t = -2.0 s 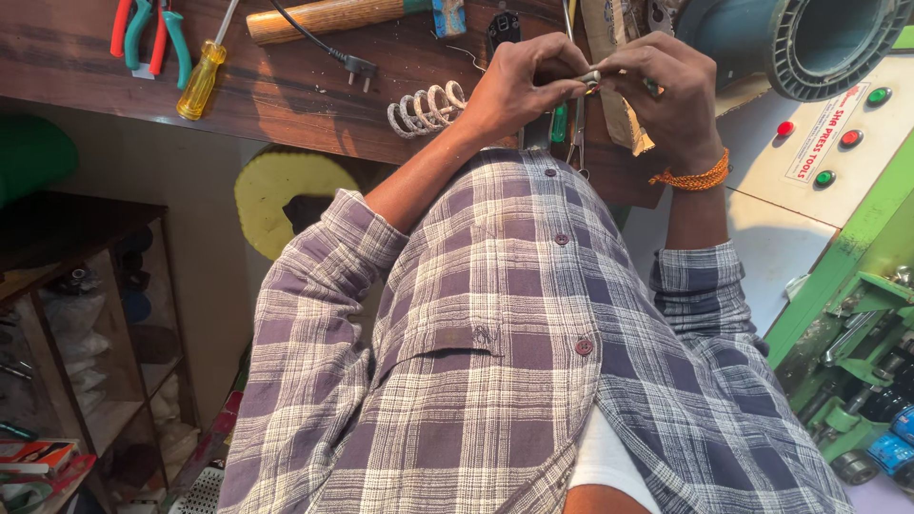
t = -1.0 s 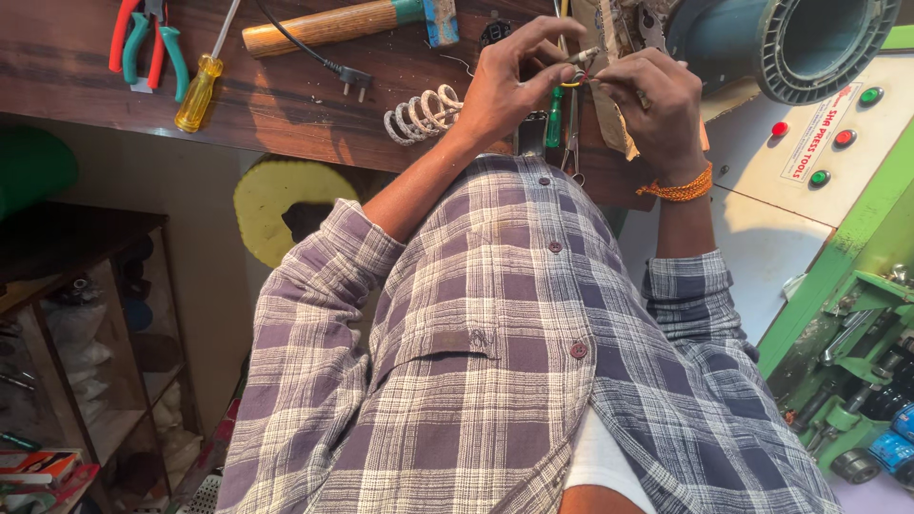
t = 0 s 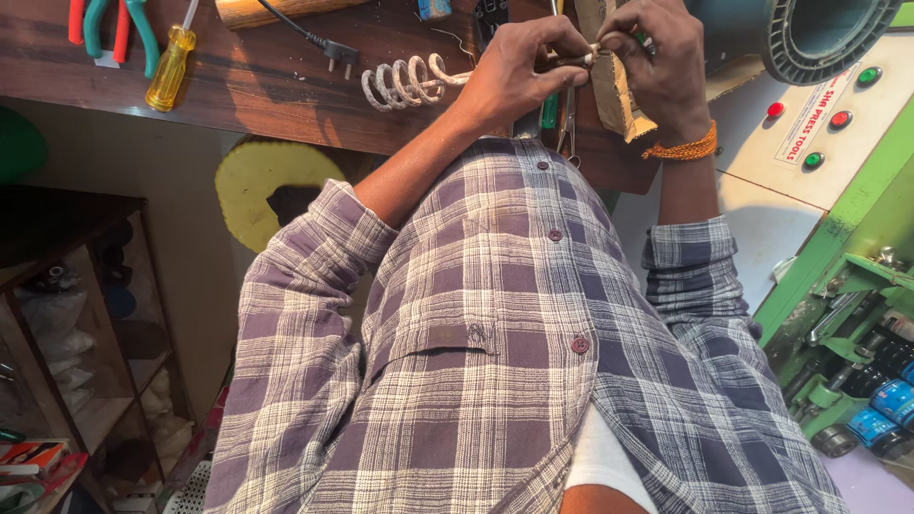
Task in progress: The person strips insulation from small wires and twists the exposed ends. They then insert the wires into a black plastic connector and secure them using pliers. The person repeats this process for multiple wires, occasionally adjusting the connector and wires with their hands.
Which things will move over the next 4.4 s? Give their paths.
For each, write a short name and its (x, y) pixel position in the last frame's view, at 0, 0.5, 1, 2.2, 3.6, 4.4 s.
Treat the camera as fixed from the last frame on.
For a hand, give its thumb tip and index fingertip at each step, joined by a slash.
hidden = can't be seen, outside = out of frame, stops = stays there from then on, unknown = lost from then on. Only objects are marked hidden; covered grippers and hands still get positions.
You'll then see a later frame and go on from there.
white coiled heating element with short wires: (421, 81) (418, 81) (423, 84) (427, 90) (511, 0) (549, 31)
left hand: (588, 75)/(587, 50) (571, 48)/(570, 29) (563, 18)/outside outside outside (541, 54)/(542, 9)
right hand: (599, 39)/(611, 36) (584, 23)/(591, 23) (582, 9)/(595, 6) outside outside (558, 19)/(564, 9)

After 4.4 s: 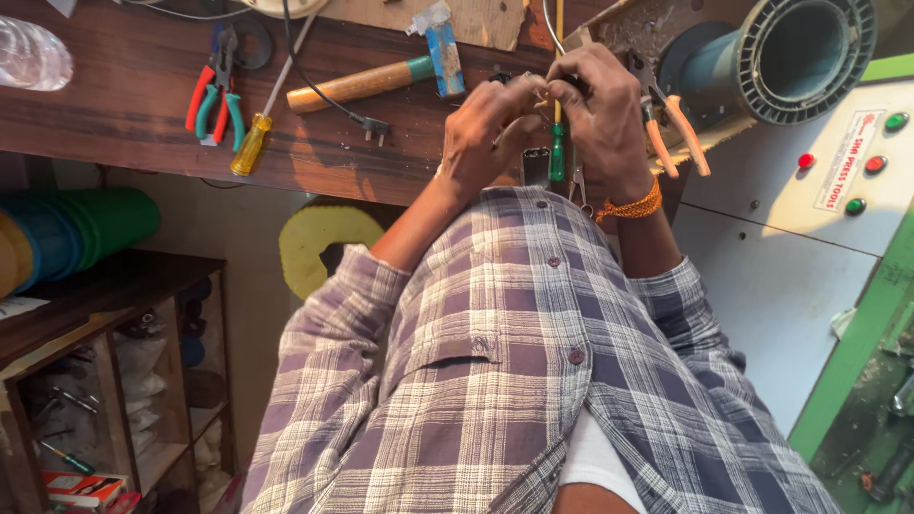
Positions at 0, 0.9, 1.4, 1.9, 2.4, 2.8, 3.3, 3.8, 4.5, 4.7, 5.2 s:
white coiled heating element with short wires: (544, 97) (531, 104) (416, 164) (404, 174) (396, 177) (466, 85) (397, 174) (399, 173) (409, 190) (412, 185) (464, 95)
left hand: (539, 115)/(535, 80) (528, 112)/(531, 98) (512, 100)/(501, 91) (487, 93)/(478, 80) (471, 88)/(480, 86) (454, 85)/(424, 42) (469, 93)/(403, 40) (478, 107)/(413, 48) (486, 103)/(488, 80) (483, 91)/(477, 68) (461, 89)/(459, 66)
right hand: (551, 87)/(556, 79) (535, 116)/(545, 94) (542, 94)/(530, 97) (515, 89)/(511, 106) (502, 95)/(503, 78) (493, 84)/(484, 76) (479, 93)/(475, 74) (487, 90)/(496, 83) (499, 79)/(508, 82) (495, 69)/(505, 68) (465, 92)/(470, 75)

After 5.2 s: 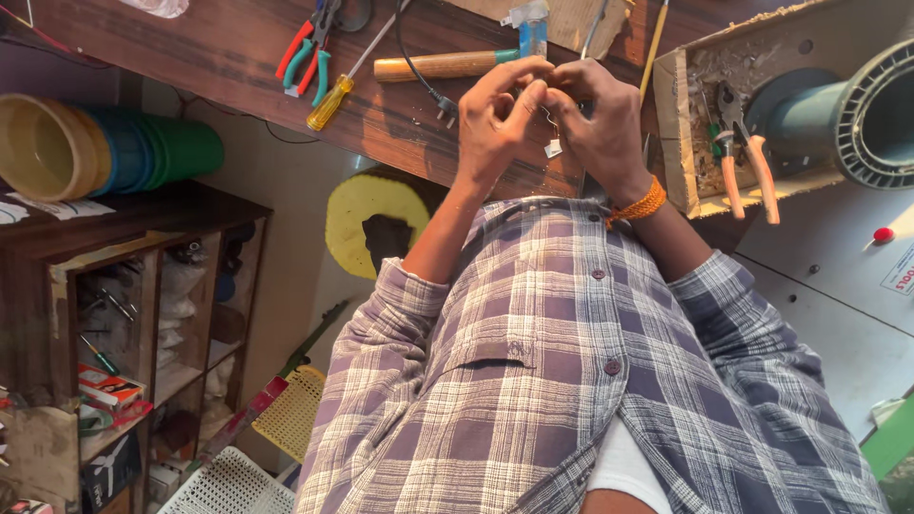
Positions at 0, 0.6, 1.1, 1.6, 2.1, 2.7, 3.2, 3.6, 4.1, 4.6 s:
white coiled heating element with short wires: (544, 94) (481, 168) (484, 164) (478, 166) (560, 97) (561, 77) (560, 95) (549, 88) (518, 81) (527, 91)
left hand: (542, 88)/(546, 65) (532, 90)/(534, 70) (535, 100)/(527, 89) (503, 131)/(534, 100) (538, 88)/(557, 73) (554, 79)/(536, 52) (537, 73)/(542, 39) (531, 59)/(519, 9) (502, 80)/(497, 65) (512, 86)/(503, 74)
right hand: (546, 92)/(554, 76) (544, 106)/(561, 93) (543, 112)/(582, 104) (529, 133)/(544, 109) (550, 113)/(577, 79) (529, 95)/(585, 25) (592, 60)/(587, 22) (535, 78)/(528, 47) (515, 87)/(510, 61) (523, 96)/(517, 74)

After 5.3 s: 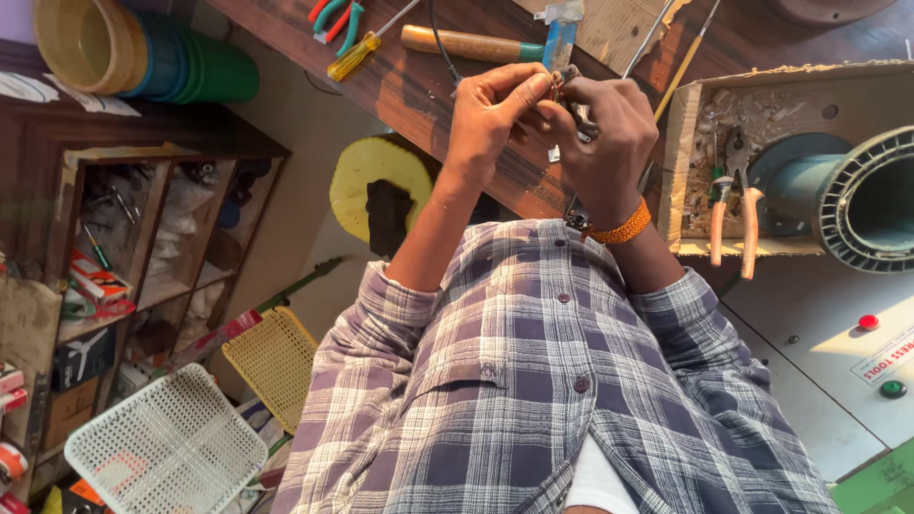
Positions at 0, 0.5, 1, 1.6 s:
white coiled heating element with short wires: (568, 97) (587, 102) (572, 95) (575, 91)
left hand: (538, 76)/(549, 79) (478, 43)/(488, 38) (543, 90)/(540, 69) (545, 52)/(542, 49)
right hand: (541, 104)/(565, 94) (570, 102)/(580, 104) (552, 105)/(563, 88) (551, 90)/(557, 71)

